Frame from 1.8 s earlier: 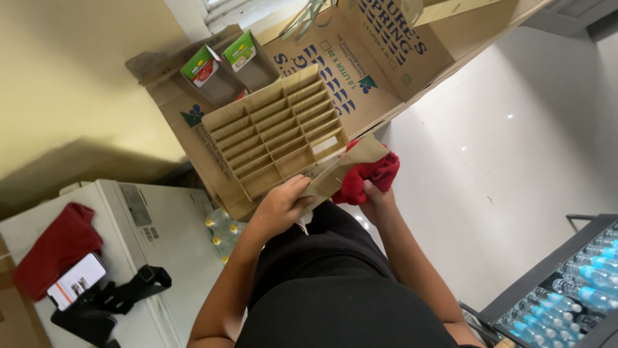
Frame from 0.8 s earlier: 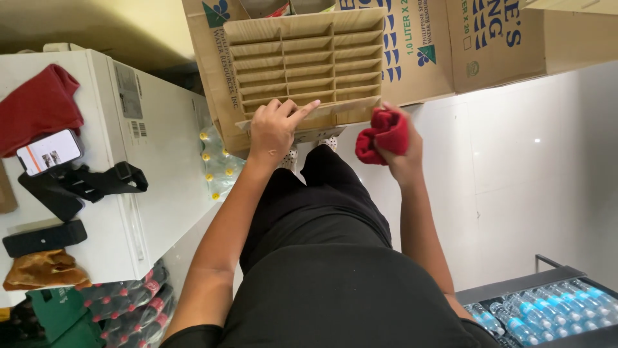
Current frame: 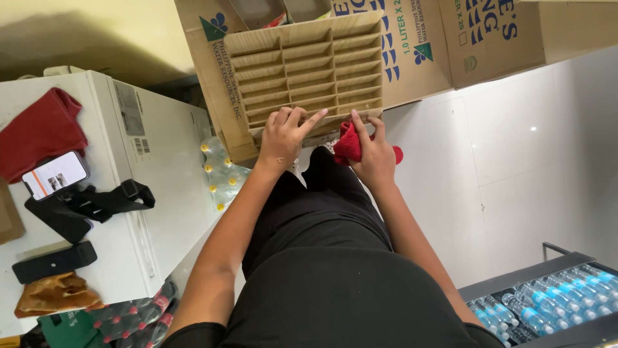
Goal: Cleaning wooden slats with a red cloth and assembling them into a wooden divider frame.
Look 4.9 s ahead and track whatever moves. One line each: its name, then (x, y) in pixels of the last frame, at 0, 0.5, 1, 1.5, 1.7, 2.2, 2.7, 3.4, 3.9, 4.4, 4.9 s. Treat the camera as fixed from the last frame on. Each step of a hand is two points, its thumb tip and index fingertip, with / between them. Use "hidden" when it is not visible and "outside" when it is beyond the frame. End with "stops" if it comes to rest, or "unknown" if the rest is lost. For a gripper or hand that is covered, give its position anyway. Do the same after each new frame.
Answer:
red cloth: (352, 143) (351, 143) (329, 147) (360, 135) (371, 125) (467, 107) (449, 99) (428, 78) (430, 70) outside outside
wooden divider frame: (307, 75) (307, 78) (300, 78) (297, 84) (312, 72) (428, 53) (421, 58) (430, 34) (416, 47) (420, 55) (420, 55)
left hand: (302, 128)/(325, 110) (301, 131)/(321, 117) (285, 134)/(291, 131) (253, 121)/(229, 104) (273, 108)/(247, 95) (379, 96)/(348, 77) (385, 89)/(358, 69) (389, 97)/(387, 60) (388, 96)/(387, 67) outside outside
right hand: (344, 155)/(354, 113) (345, 155)/(354, 116) (328, 158)/(329, 120) (363, 135)/(383, 107) (375, 125)/(389, 100) (464, 109)/(485, 90) (449, 101)/(481, 74) (426, 95)/(431, 58) (431, 86)/(436, 54) outside outside

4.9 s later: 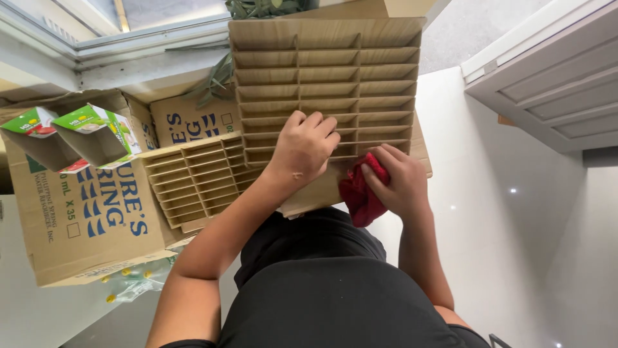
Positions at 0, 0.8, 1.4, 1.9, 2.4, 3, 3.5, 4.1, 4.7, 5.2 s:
red cloth: (361, 191) (400, 178) (375, 185) (375, 187) (377, 170) (380, 148) (390, 158) (388, 169) (400, 158) (409, 158)
wooden divider frame: (326, 92) (333, 86) (336, 80) (342, 86) (337, 86) stops
bunch of notched wooden slats: hidden (337, 119) (343, 128) (363, 87) (304, 40) (342, 100) (317, 107) (276, 136) (291, 135) (310, 119)
left hand: (327, 144)/(329, 141) (355, 145)/(328, 102) (333, 138)/(348, 109) (325, 113)/(330, 84) (283, 98)/(288, 70) (340, 123)/(343, 71) (346, 131)/(315, 83) (300, 141)/(299, 129) (304, 139)/(299, 130) (318, 121)/(313, 116)
right hand: (364, 168)/(367, 155) (426, 158)/(425, 144) (390, 173)/(389, 155) (388, 164)/(384, 151) (372, 115)/(376, 114) (390, 107)/(403, 112) (395, 108)/(403, 104) (391, 126)/(385, 118) (387, 99)/(390, 97) (398, 104)/(400, 98)

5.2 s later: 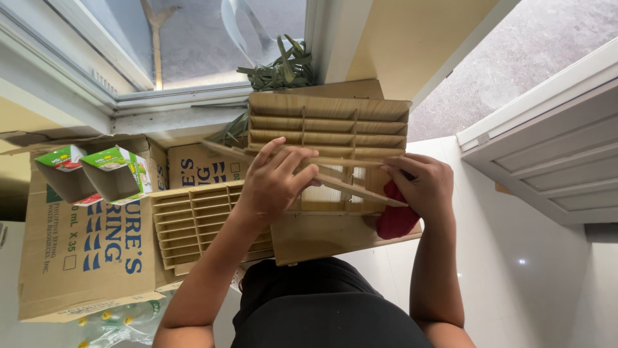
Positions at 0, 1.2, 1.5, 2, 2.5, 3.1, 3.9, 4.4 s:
red cloth: (396, 215) (406, 215) (404, 198) (409, 192) (412, 209) (404, 187) (357, 216) (184, 274)
bunch of notched wooden slats: (307, 174) (295, 177) (302, 178) (303, 179) (304, 183) (306, 183) (270, 196) (116, 226)
left hand: (315, 176)/(310, 171) (302, 173)/(304, 173) (307, 173)/(303, 172) (302, 178)/(303, 171) (303, 176)/(301, 177) (308, 186)/(302, 177) (252, 212)/(250, 215) (102, 297)/(82, 307)
right hand: (387, 165)/(389, 161) (380, 167)/(377, 164) (381, 144)/(381, 136) (391, 143)/(394, 140) (387, 164)/(386, 161) (386, 133)/(385, 130) (333, 188)/(330, 177) (189, 208)/(183, 210)

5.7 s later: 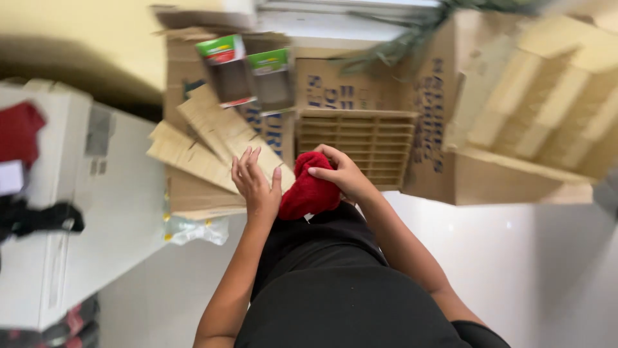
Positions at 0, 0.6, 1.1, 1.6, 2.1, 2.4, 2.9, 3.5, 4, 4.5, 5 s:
red cloth: (309, 187) (543, 54) (532, 78) (536, 137) (584, 129) (611, 153) outside outside outside outside (561, 109)
wooden divider frame: (541, 102) (541, 102) (558, 107) (566, 109) (559, 98) (556, 101) (542, 107) (547, 104) (549, 101) (575, 107) (571, 106)
left hand: (281, 168)/(256, 147) (478, 109)/(477, 86) (506, 112)/(501, 79) (514, 109)/(518, 80) (546, 131)/(558, 100) (545, 131)/(553, 98) (571, 156)/(587, 127) (572, 154)/(581, 130) (570, 153)/(578, 128) (580, 152)/(591, 135) (529, 157)/(537, 149)
right hand: (312, 170)/(311, 161) (537, 102)/(560, 73) (509, 95)/(518, 73) (546, 124)/(548, 116) (546, 134)/(552, 114) outside outside/(617, 113) (613, 127)/outside (598, 114)/outside outside (526, 98)/(543, 94)

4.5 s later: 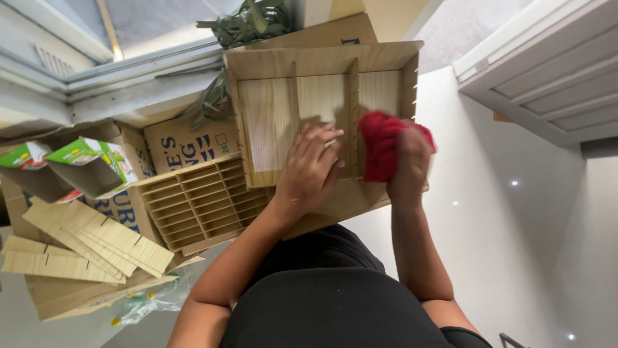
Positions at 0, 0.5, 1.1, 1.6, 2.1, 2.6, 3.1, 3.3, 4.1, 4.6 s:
red cloth: (386, 143) (323, 118) (312, 123) (331, 137) (376, 95) (368, 105) (358, 151) (354, 149) (189, 261) (129, 268)
wooden divider frame: (323, 116) (324, 115) (317, 121) (305, 125) (331, 114) (332, 111) (318, 127) (318, 127) (304, 133) (304, 133)
notched wooden slat: hidden hidden hidden hidden hidden hidden hidden hidden (33, 298) (60, 266)
left hand: (335, 161)/(335, 143) (295, 181)/(287, 175) (290, 187)/(291, 174) (291, 187)/(290, 183) (322, 178)/(311, 168) (328, 179)/(316, 172) (320, 195)/(315, 178) (322, 195)/(315, 184) (186, 282)/(173, 268) (131, 254)/(74, 265)
right hand: (394, 133)/(384, 133) (284, 121)/(302, 110) (283, 124)/(304, 116) (336, 127)/(348, 118) (355, 98)/(367, 84) (350, 116)/(361, 101) (338, 194)/(343, 170) (357, 177)/(355, 156) (187, 276)/(174, 244) (122, 271)/(121, 250)

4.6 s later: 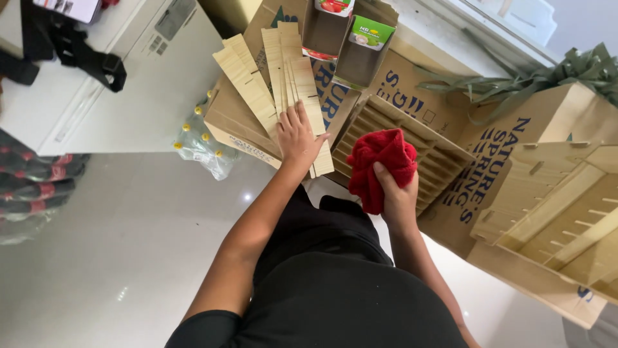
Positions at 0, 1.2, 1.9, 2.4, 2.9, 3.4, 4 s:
red cloth: (380, 166) (395, 170) (443, 190) (468, 189) (504, 233) (531, 255) outside
notched wooden slat: (306, 97) (434, 105) (442, 190) (435, 175) (491, 206) (542, 248) outside
left hand: (328, 134)/(297, 100) (393, 149)/(393, 145) (397, 184)/(407, 185) (396, 162)/(390, 185) (429, 192)/(430, 200) (465, 226)/(473, 236) (594, 287)/(597, 274)
right hand: (380, 165)/(386, 147) (388, 168)/(405, 155) (464, 197)/(459, 170) (475, 180)/(495, 167) (541, 228)/(525, 209) (559, 246)/(557, 232) outside

